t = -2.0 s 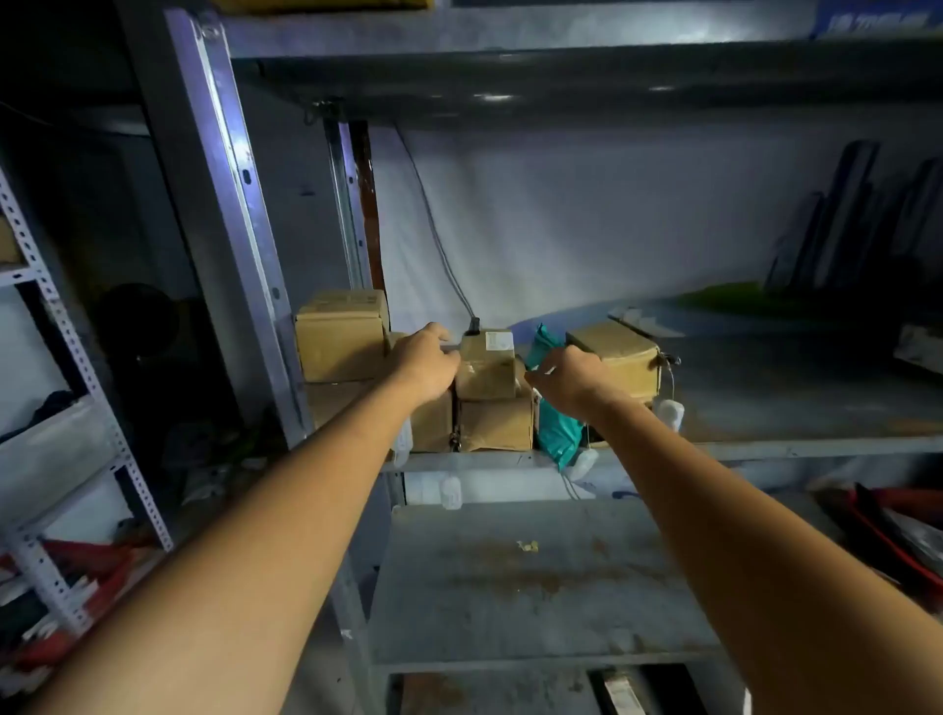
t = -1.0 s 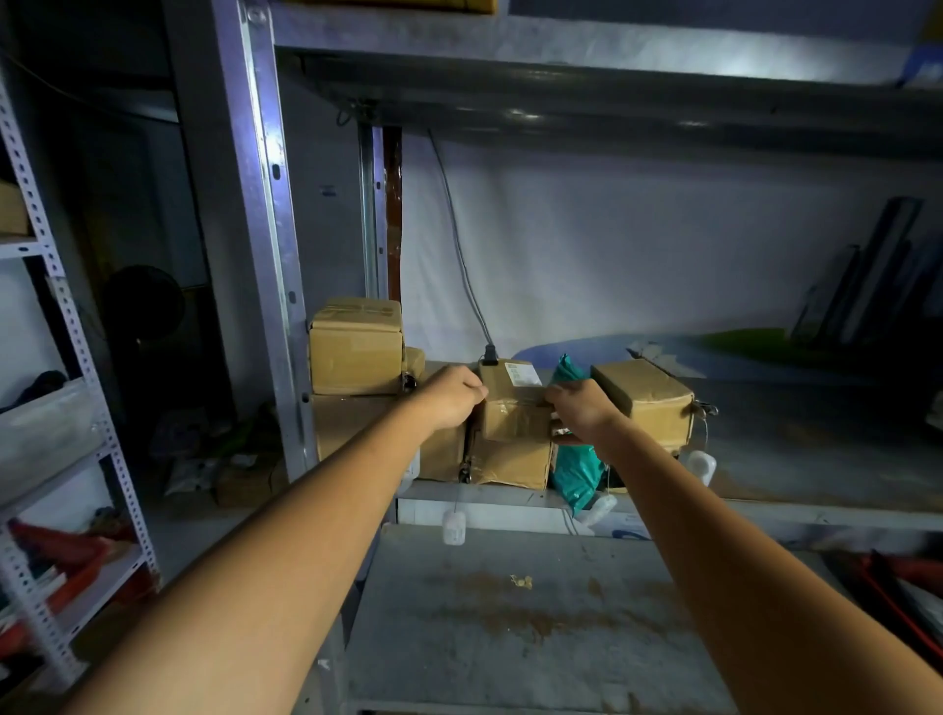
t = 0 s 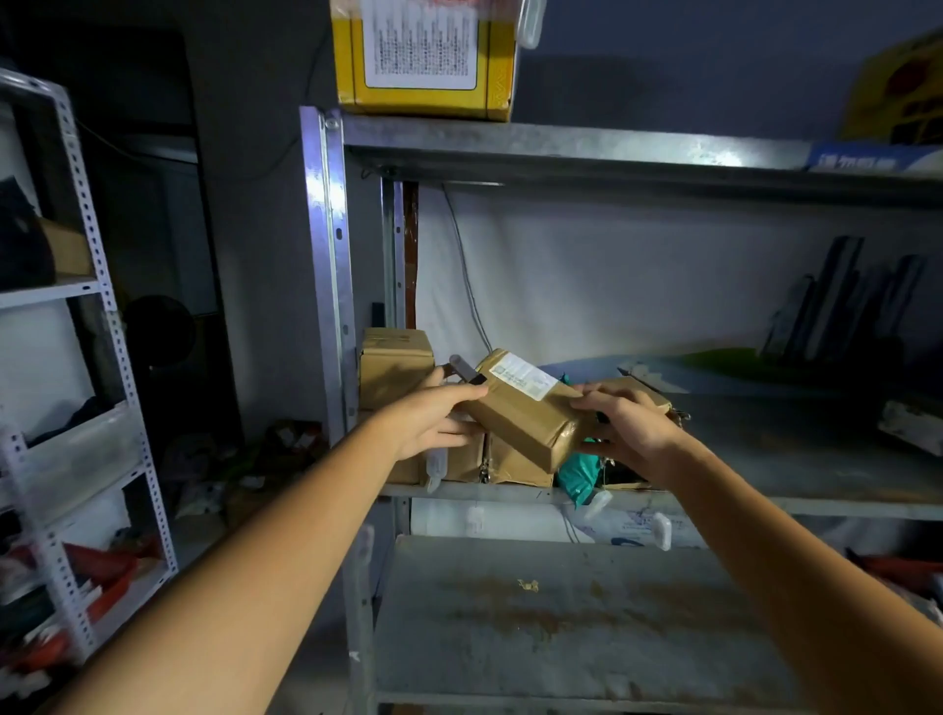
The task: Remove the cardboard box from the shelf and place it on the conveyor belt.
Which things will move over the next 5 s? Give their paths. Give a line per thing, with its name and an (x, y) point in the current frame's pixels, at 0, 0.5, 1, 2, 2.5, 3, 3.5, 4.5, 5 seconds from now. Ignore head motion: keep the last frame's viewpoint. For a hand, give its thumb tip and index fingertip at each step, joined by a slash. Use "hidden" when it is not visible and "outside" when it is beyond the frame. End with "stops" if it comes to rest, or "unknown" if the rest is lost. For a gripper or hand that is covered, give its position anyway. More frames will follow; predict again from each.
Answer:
small cardboard box with white label and binder clip: (526, 408) (370, 442) outside hidden hidden hidden hidden hidden hidden
left hand: (491, 395)/(455, 364) (321, 450)/(308, 461) unknown
right hand: (568, 400)/(564, 392) (419, 402)/(421, 405) outside unknown

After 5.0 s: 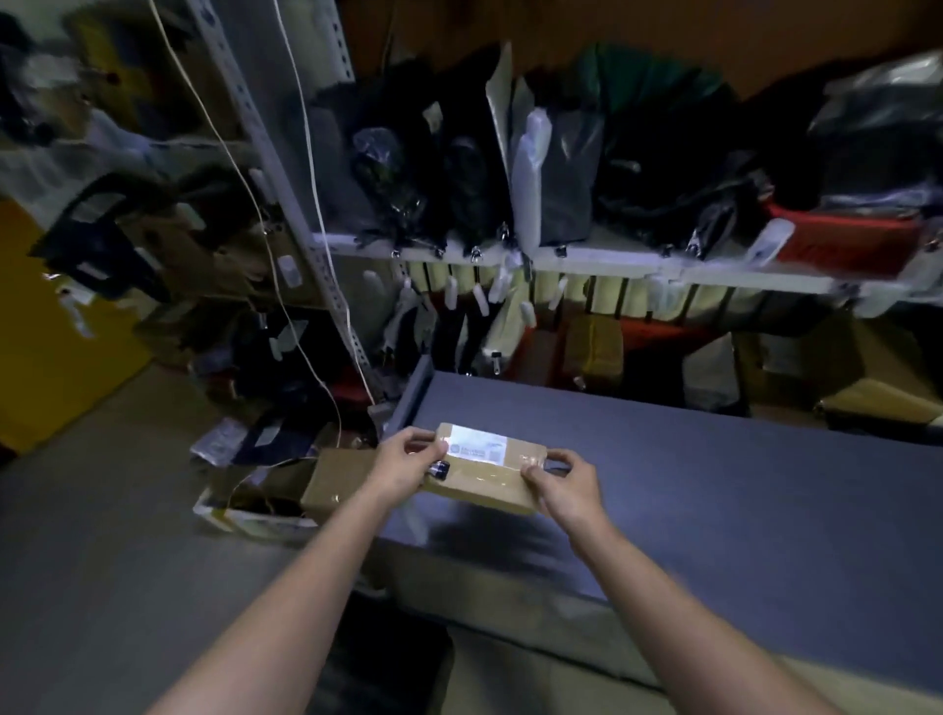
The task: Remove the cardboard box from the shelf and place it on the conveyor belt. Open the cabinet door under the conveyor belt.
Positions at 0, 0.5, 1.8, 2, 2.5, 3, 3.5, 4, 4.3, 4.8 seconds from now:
small cardboard box with white label and binder clip: (485, 467) (465, 469) (472, 498) stops
translucent cabinet door with gold handle: (567, 627) (567, 627) (567, 627) (567, 627) (567, 627) (567, 627) (707, 586) (710, 591) (709, 596) (730, 683)
left hand: (444, 443)/(438, 439) (429, 449)/(427, 447) (523, 507)/(520, 496) (553, 519)/(553, 514) (557, 616)/(557, 599) outside/(563, 704) (576, 683)/(570, 679) (580, 683)/(600, 679) (588, 697)/(609, 689) outside
right hand: (521, 468)/(534, 457) (493, 462)/(509, 453) (673, 529)/(675, 508) (708, 548)/(710, 531) (760, 674)/(760, 661) outside outside outside outside outside

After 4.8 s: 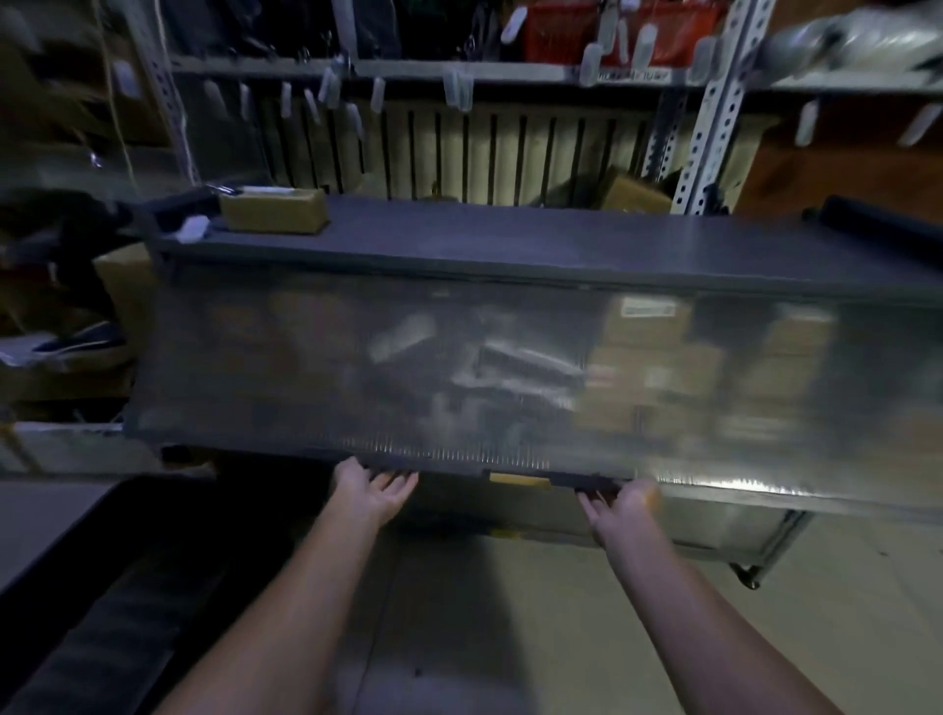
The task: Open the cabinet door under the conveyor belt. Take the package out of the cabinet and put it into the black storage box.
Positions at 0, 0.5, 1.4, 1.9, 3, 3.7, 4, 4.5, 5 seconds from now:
translucent cabinet door with gold handle: (519, 376) (533, 372) (542, 324) (540, 306) (533, 286) (538, 279) stops
left hand: (363, 453)/(377, 462) (336, 439)/(360, 436) (322, 350)/(336, 349) (351, 322)/(358, 324) (369, 284)/(382, 276) (395, 350)/(388, 349) (403, 378)/(397, 378) (371, 373)/(367, 368) (282, 327)/(273, 322)
right hand: (636, 478)/(608, 480) (652, 470)/(644, 460) (673, 386)/(663, 375) (649, 334)/(640, 344) (633, 289)/(615, 295) (583, 358)/(587, 363) (554, 387)/(561, 390) (511, 364)/(520, 369) (413, 328)/(426, 334)

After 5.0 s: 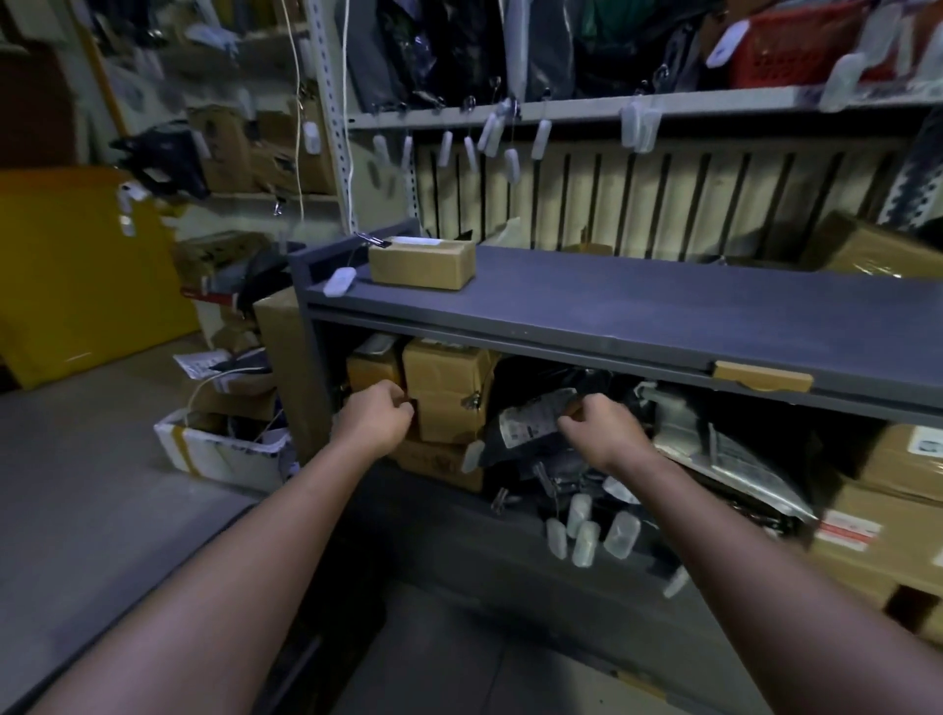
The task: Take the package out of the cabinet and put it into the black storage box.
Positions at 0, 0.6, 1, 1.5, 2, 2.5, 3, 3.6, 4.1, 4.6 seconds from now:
cardboard parcel with handwritten shipping label: (448, 367) (448, 367) (435, 370) (407, 408) (400, 499) (413, 515) (433, 570) (451, 543) (435, 563) (446, 547)
left hand: (409, 399)/(400, 389) (380, 349)/(383, 363) (402, 352)/(395, 353) (379, 383)/(384, 398) (356, 473)/(371, 490) (366, 492)/(383, 495) (408, 558)/(402, 532) (398, 518)/(423, 517) (406, 546)/(416, 527) (357, 504)/(373, 508)
right hand: (563, 420)/(583, 434) (494, 351)/(500, 369) (474, 340)/(480, 356) (453, 384)/(454, 391) (457, 483)/(457, 473) (470, 507)/(467, 493) (489, 586)/(483, 554) (499, 553)/(498, 525) (498, 542)/(507, 532) (509, 537)/(517, 513)

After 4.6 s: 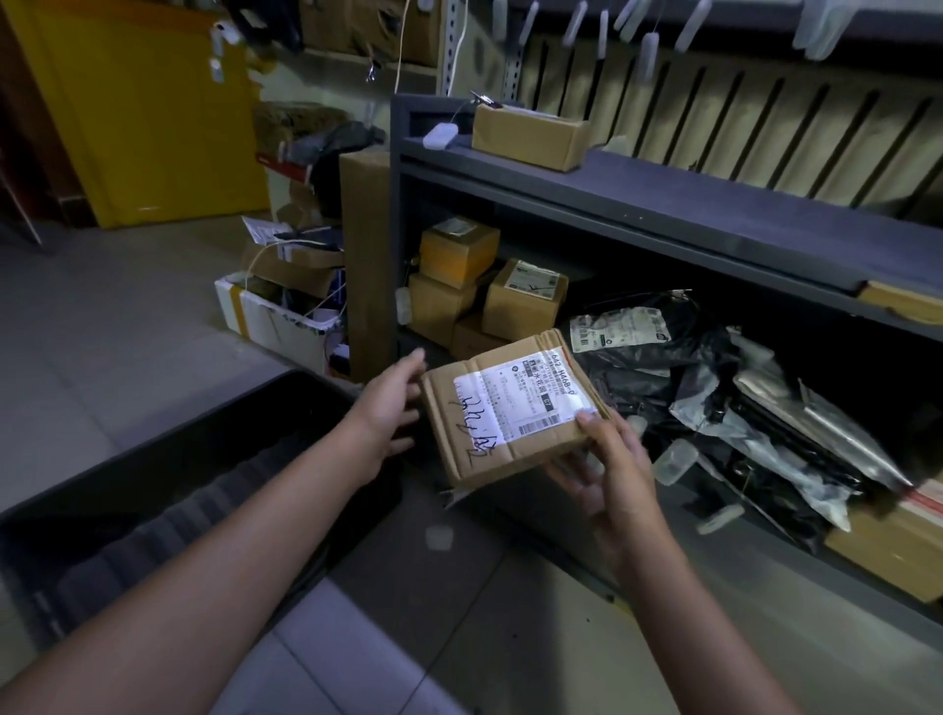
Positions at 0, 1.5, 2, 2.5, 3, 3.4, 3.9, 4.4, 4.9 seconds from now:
cardboard parcel with handwritten shipping label: (511, 408) (493, 391) (521, 388) (429, 433) (430, 447) (401, 403) (159, 404) (55, 507) (87, 529)
left hand: (427, 351)/(436, 366) (453, 359)/(441, 361) (470, 418)/(456, 410) (388, 345)/(433, 406) (423, 422)/(411, 385) (377, 424)/(395, 358) (144, 404)/(162, 395) (32, 505)/(43, 505) (61, 540)/(43, 528)
right hand: (576, 417)/(582, 403) (569, 402)/(565, 398) (527, 420)/(593, 394) (482, 501)/(500, 396) (487, 509)/(479, 430) (462, 421)/(460, 401) (239, 402)/(240, 376) (123, 485)/(124, 475) (118, 502)/(126, 502)

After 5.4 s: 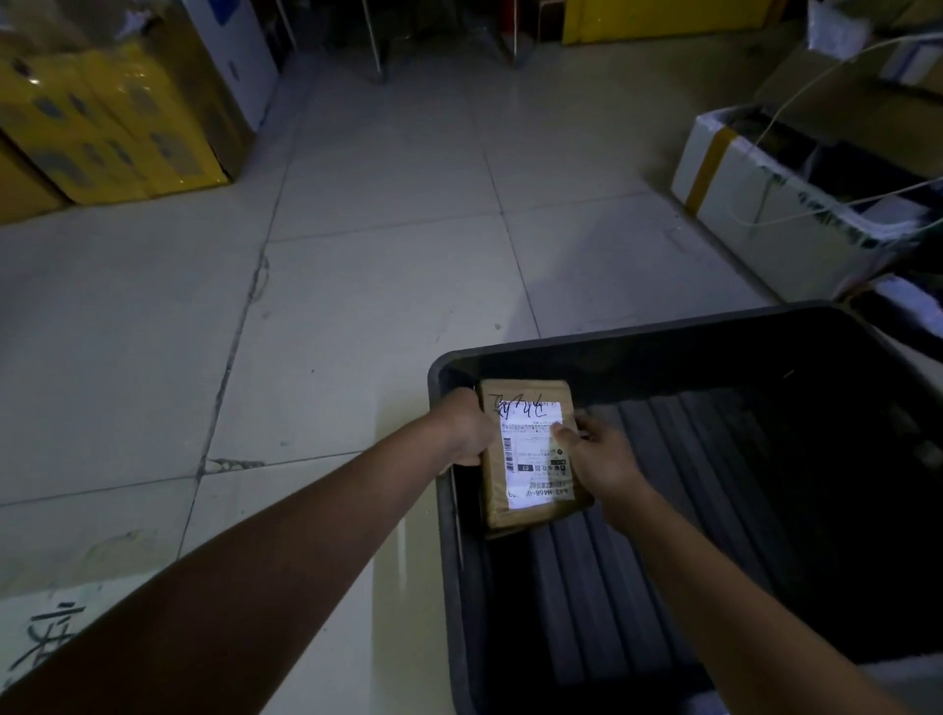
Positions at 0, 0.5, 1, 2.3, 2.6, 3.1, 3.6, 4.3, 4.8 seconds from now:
cardboard parcel with handwritten shipping label: (530, 453) (502, 437) (502, 449) (576, 555) stops
left hand: (495, 426)/(494, 415) (473, 416)/(470, 418) (474, 428)/(471, 426) outside unknown
right hand: (557, 424)/(552, 420) (526, 413)/(531, 408) (521, 423)/(524, 421) unknown

